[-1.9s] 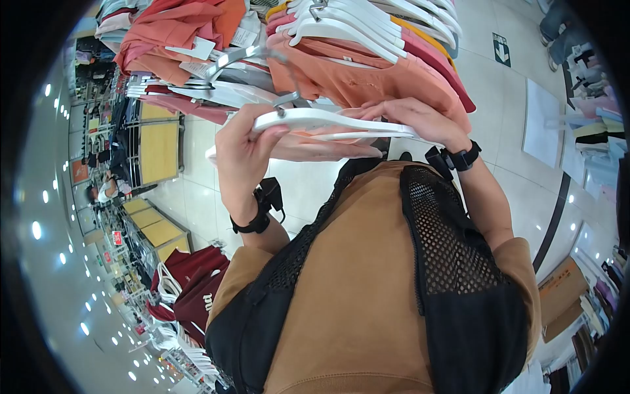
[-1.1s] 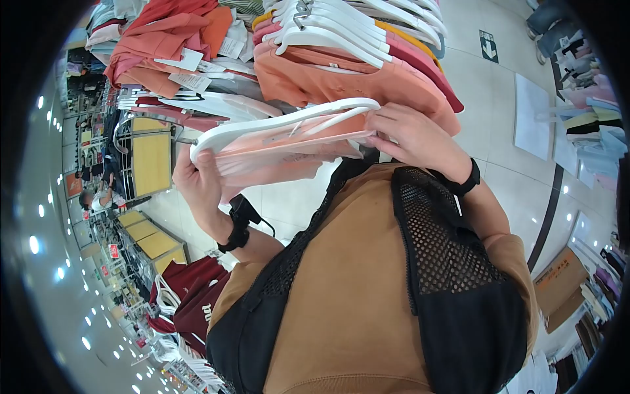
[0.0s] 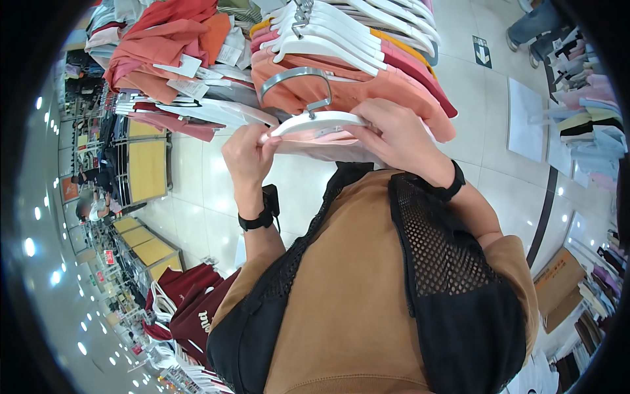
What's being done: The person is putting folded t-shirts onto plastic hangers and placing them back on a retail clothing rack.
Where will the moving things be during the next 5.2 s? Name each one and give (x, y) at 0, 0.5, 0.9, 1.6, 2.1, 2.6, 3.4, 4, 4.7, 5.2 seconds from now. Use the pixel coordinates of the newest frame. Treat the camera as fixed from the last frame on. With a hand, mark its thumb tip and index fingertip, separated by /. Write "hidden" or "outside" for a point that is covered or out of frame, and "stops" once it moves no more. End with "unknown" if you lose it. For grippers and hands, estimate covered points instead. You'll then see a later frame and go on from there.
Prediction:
pale pink t-shirt: (320, 149) (315, 147) (322, 137) (353, 145) (356, 148) (351, 129) (316, 86) (308, 87) (328, 83) (329, 85)
white plastic hanger: (317, 120) (313, 129) (336, 115) (343, 89) (363, 121) (354, 103) (315, 55) (298, 43) (311, 40) (298, 38)
left hand: (285, 128)/(267, 125) (244, 120)/(257, 119) (250, 106)/(265, 113) (300, 112)/(284, 118) (325, 130)/(304, 134) (296, 55)/(281, 33) (301, 28)/(290, 10) (283, 38)/(285, 21) (295, 44)/(289, 28) (277, 47)/(273, 27)
right hand: (351, 127)/(358, 119) (352, 140)/(356, 132) (368, 131)/(370, 127) (413, 135)/(411, 128) (380, 134)/(382, 122) (369, 110)/(371, 100) (335, 64)/(338, 53) (317, 53)/(329, 39) (352, 52)/(360, 43) (354, 53)/(353, 45)

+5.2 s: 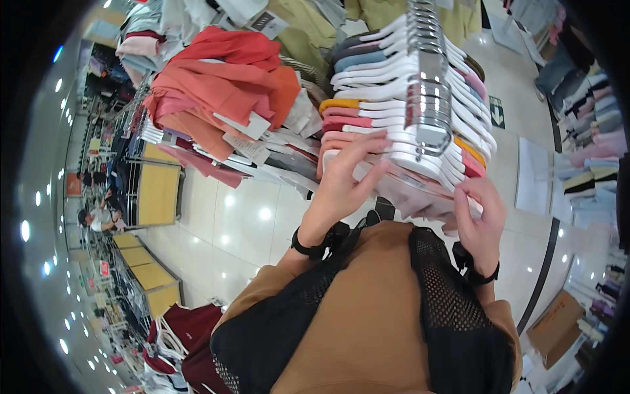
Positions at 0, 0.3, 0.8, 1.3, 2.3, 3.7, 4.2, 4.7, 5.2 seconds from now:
pale pink t-shirt: (413, 195) (386, 185) (402, 199) stops
coral t-shirt: (212, 89) (212, 89) (212, 89) (173, 93) (160, 153) (314, 243) (327, 246) (339, 239) (389, 265)
left hand: (387, 159)/(385, 135) (343, 174)/(343, 158) (252, 197)/(255, 188) (176, 156)/(188, 138) (96, 141)/(95, 119) (220, 244)/(219, 226) (308, 254)/(312, 248) (254, 244)/(257, 223) (385, 252)/(386, 233)
right hand: (453, 185)/(456, 180) (391, 214)/(389, 209) (187, 111)/(190, 62) (144, 49)/(156, 45) (199, 175)/(192, 151) (414, 261)/(399, 255) (389, 291)/(378, 259) (406, 248)/(407, 241) (397, 272)/(400, 264)

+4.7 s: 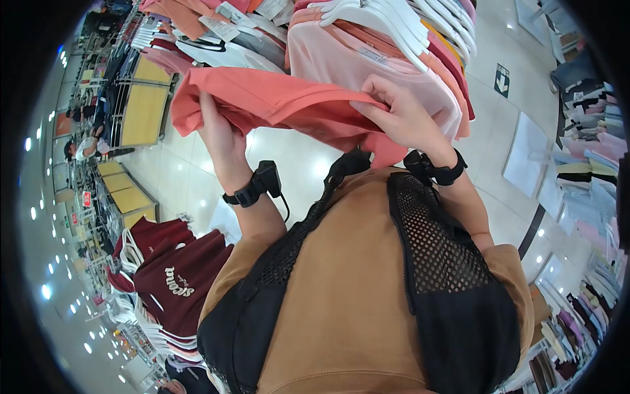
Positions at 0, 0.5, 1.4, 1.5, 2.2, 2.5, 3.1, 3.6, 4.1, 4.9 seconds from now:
coral t-shirt: (285, 103) (342, 148) (336, 142) (327, 141) (329, 152) (328, 151) (306, 138) (313, 136) (294, 120) (268, 153)
white plastic hanger: hidden hidden hidden hidden outside outside (527, 82) (370, 141) (369, 131) (264, 107)
left hand: (194, 88)/(204, 75) (335, 127)/(337, 101) (287, 122)/(283, 106) (293, 122)/(289, 107) (308, 132)/(306, 128) (309, 130)/(308, 126) (279, 120)/(279, 108) (296, 110)/(295, 106) (342, 138)/(341, 111) (217, 122)/(212, 130)
right hand: (353, 108)/(356, 106) (338, 131)/(343, 124) (381, 127)/(387, 120) (417, 69)/(415, 63) outside outside (572, 168)/(561, 138) (384, 157)/(378, 141) (349, 134)/(341, 127) (352, 145)/(353, 120)

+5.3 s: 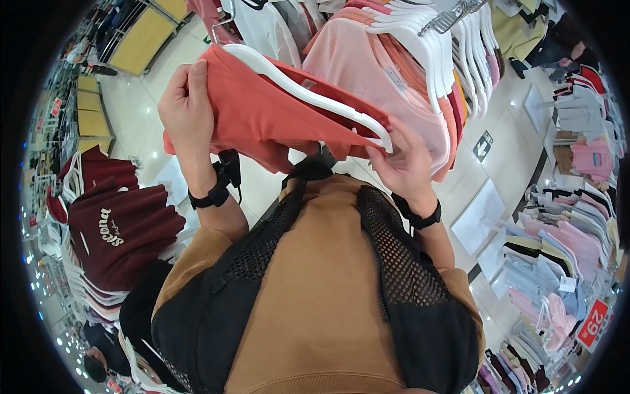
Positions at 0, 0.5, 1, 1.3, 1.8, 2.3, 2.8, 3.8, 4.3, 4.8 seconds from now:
coral t-shirt: (271, 118) (287, 127) (335, 137) (337, 136) (336, 142) (348, 153) (355, 148) (379, 141) (359, 128) (371, 127)
white plastic hanger: (266, 67) (271, 74) (375, 113) (380, 123) (375, 128) (396, 117) (387, 96) (450, 102) (445, 137) (385, 100)
left hand: (198, 57)/(203, 71) (207, 62)/(211, 72) (338, 100)/(333, 94) (337, 102)/(331, 99) (329, 101)/(324, 101) (323, 95)/(311, 87) (348, 98)/(332, 93) (325, 86)/(321, 78) (267, 65)/(266, 64) (367, 96)/(365, 82)
right hand: (366, 145)/(384, 113) (394, 156)/(396, 140) (355, 130)/(352, 125) (363, 134)/(357, 125) (362, 136)/(381, 126) (395, 126)/(418, 124) (397, 125)/(416, 107) (461, 128)/(459, 113) (457, 160)/(458, 140) (409, 122)/(412, 105)

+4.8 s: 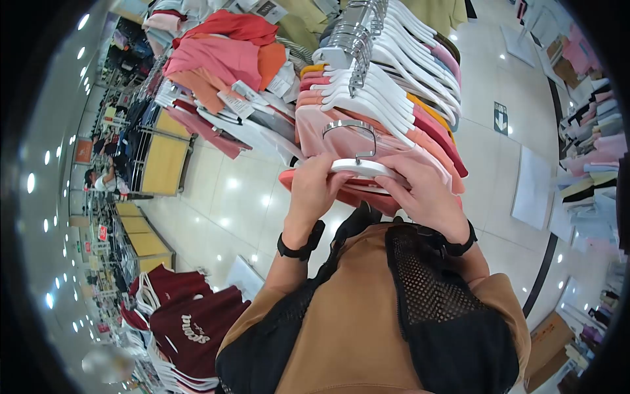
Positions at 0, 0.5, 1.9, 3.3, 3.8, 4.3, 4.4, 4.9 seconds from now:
coral t-shirt: (362, 194) (341, 150) (345, 118) (286, 114) stops
white plastic hanger: (359, 167) (349, 127) (355, 109) stops
left hand: (348, 168)/(341, 158) (336, 119)/(333, 120) (344, 102)/(339, 101) (358, 116)/(338, 74) (333, 112)/(333, 81) (328, 112)/(321, 82) (309, 109)/(304, 83) (178, 74)/(171, 64)
right hand: (381, 180)/(378, 162) (398, 129)/(401, 109) (387, 110)/(394, 94) (420, 141)/(442, 103) (411, 156)/(443, 112) (431, 142)/(447, 103) (445, 133)/(455, 105) (327, 175)/(317, 158)

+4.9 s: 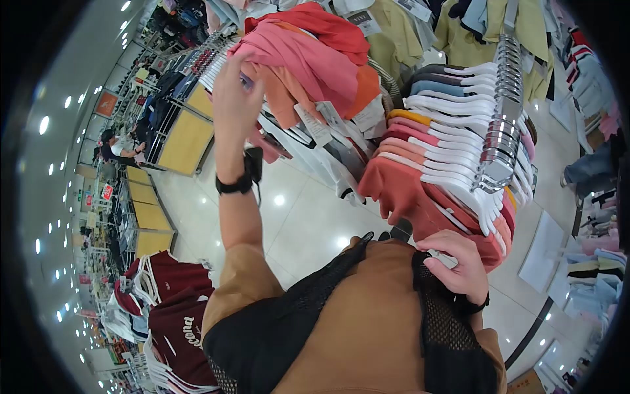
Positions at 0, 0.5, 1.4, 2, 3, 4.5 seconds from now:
bright red t-shirt: (325, 28) (325, 28) (326, 25) outside (289, 187) (428, 275)
left hand: (261, 71)/(253, 53) (260, 50)/(268, 21) (268, 11)/(278, 5) outside (204, 89)/(204, 92) (390, 291)/(387, 249)
right hand: (425, 260)/(422, 242) (402, 239)/(401, 225) (400, 227)/(401, 213) (397, 228)/(399, 215) (371, 244)/(385, 186) (453, 290)/(443, 284)

